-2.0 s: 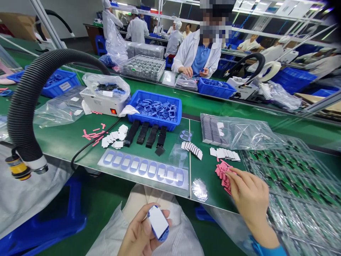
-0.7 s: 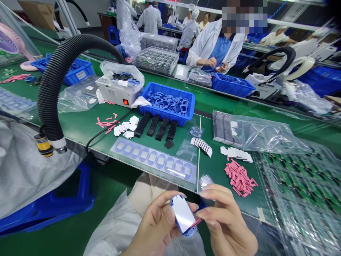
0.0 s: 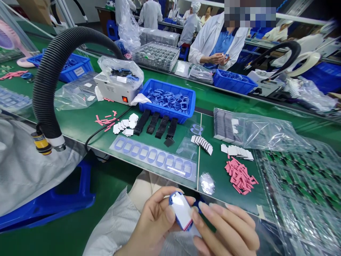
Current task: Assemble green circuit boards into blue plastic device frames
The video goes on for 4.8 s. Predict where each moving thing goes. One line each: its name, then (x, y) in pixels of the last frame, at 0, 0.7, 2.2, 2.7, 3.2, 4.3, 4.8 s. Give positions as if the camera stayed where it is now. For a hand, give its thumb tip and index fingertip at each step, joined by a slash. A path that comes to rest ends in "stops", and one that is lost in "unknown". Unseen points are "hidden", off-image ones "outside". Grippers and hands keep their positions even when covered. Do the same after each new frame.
blue plastic device frame with display: (181, 211) (179, 208) (164, 178) (161, 214) hidden (194, 178) (209, 131)
pink connector strip: (188, 225) (192, 214) hidden hidden hidden hidden hidden
blue-rimmed clear lens cover: (196, 131) (196, 131) (196, 131) (179, 151) (203, 160) (198, 205) (153, 207)
clear plastic backing sheet: (184, 156) (184, 156) (183, 155) (172, 175) (193, 174) (182, 154) (182, 154)
left hand: (175, 207)/(180, 192) (173, 212)/(173, 192) (165, 178)/(164, 170) (162, 210)/(172, 211) unknown
right hand: (196, 238)/(188, 219) (189, 223)/(190, 199) (186, 196)/(176, 186) (188, 195)/(181, 176) (199, 182)/(198, 170) (200, 209)/(212, 193) (193, 240)/(193, 212)

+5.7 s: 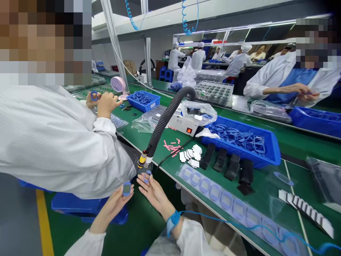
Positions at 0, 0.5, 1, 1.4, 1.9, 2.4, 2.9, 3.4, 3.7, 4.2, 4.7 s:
blue plastic device frame with display: (126, 188) (146, 179) (138, 179) (196, 211) outside outside (295, 247) outside outside outside outside
blue-rimmed clear lens cover: (148, 176) (150, 182) (150, 193) (232, 229) outside outside outside outside outside outside outside
left hand: (129, 187)/(129, 184) (146, 177)/(148, 176) (137, 179)/(138, 176) (192, 204)/(194, 199) (288, 244)/(304, 246) (303, 246)/(319, 249) (295, 245)/(276, 228) outside/(303, 250) outside outside outside
right hand: (149, 173)/(142, 174) (148, 177)/(143, 176) (153, 188)/(144, 192) (237, 228)/(212, 219) outside outside outside outside/(310, 250) outside/(307, 251) outside outside

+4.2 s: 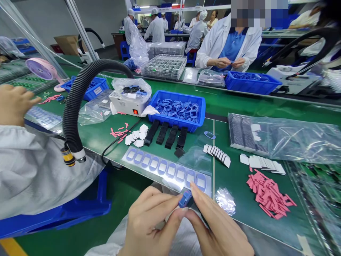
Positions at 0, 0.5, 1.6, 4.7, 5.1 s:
blue plastic device frame with display: (185, 198) (182, 208) (185, 211) hidden hidden
blue-rimmed clear lens cover: (187, 200) (182, 206) (185, 208) hidden hidden
left hand: (182, 209)/(194, 194) (178, 212)/(182, 203) (180, 212)/(184, 210) unknown
right hand: (188, 204)/(194, 191) (186, 210)/(184, 210) (188, 211)/(186, 205) outside outside

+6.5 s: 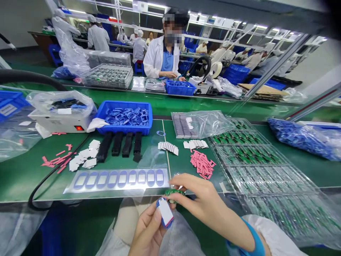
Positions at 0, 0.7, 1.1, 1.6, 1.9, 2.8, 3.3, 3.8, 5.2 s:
blue plastic device frame with display: (165, 212) (147, 211) (147, 215) (144, 217) (147, 210) (149, 215) (150, 216) (152, 215) (154, 219)
green circuit board: (173, 195) (164, 208) (152, 214) (153, 218) (154, 214) (152, 218) (152, 220) (152, 218) (154, 222)
left hand: (160, 207)/(166, 197) (155, 215)/(155, 196) (162, 225)/(156, 202) (163, 224)/(154, 203) (160, 225)/(157, 200) (159, 222)/(160, 205) (160, 224)/(161, 207) (162, 227)/(165, 206) (170, 239)/(161, 207)
right hand: (170, 194)/(168, 186) (172, 217)/(164, 195) (166, 225)/(157, 198) (165, 224)/(153, 203) (173, 218)/(161, 205) (165, 217)/(159, 209) (164, 217)/(159, 210) (163, 218)/(161, 213) (173, 235)/(169, 207)

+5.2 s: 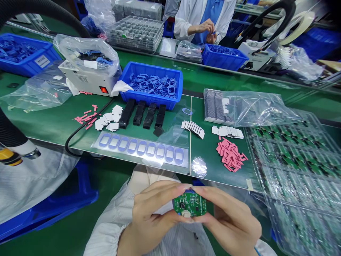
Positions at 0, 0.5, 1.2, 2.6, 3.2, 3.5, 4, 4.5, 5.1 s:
blue plastic device frame with display: (190, 202) (192, 206) (199, 83) (255, 65) stops
green circuit board: (190, 206) (191, 208) (199, 83) (255, 65) stops
dark LCD glass panel: (158, 132) (158, 132) (158, 132) (173, 153) (186, 211) (192, 218) (192, 215) (193, 217) (194, 217)
left hand: (194, 220)/(190, 188) (197, 223)/(192, 193) (156, 166)/(165, 156) (181, 194)/(179, 167) (188, 241)/(193, 203) (201, 248)/(204, 203) (197, 239)/(195, 204) (204, 243)/(202, 206) (197, 243)/(196, 204)
right hand: (196, 216)/(200, 190) (195, 217)/(196, 192) (199, 84)/(198, 83) (179, 147)/(178, 154) (200, 199)/(200, 211) (203, 200)/(202, 213) (202, 203)/(201, 217) (208, 200)/(202, 210) (206, 202)/(204, 211)

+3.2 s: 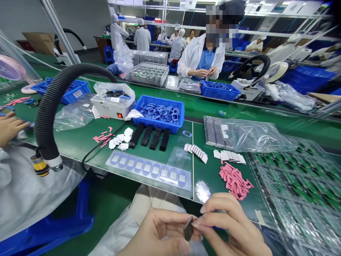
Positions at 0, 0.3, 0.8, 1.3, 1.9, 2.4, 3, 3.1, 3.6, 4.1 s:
dark LCD glass panel: (188, 228) (193, 235) (194, 235) (195, 236) (196, 237) (196, 238) (202, 243) (202, 242) (182, 206) (185, 211)
left hand: (188, 254)/(194, 220) outside/(204, 222) outside/(197, 225) outside/(203, 228) outside/(198, 227) outside/(214, 234) outside/(217, 246) outside/(212, 242) (188, 218)/(183, 201) (193, 229)/(189, 208)
right hand: (199, 217)/(200, 227) (202, 218)/(201, 229) (202, 221)/(200, 234) (207, 219)/(201, 227) (205, 219)/(203, 228) (204, 222)/(201, 233) (207, 225)/(206, 234) (208, 224)/(206, 234) (210, 188)/(212, 192) (195, 221)/(192, 195)

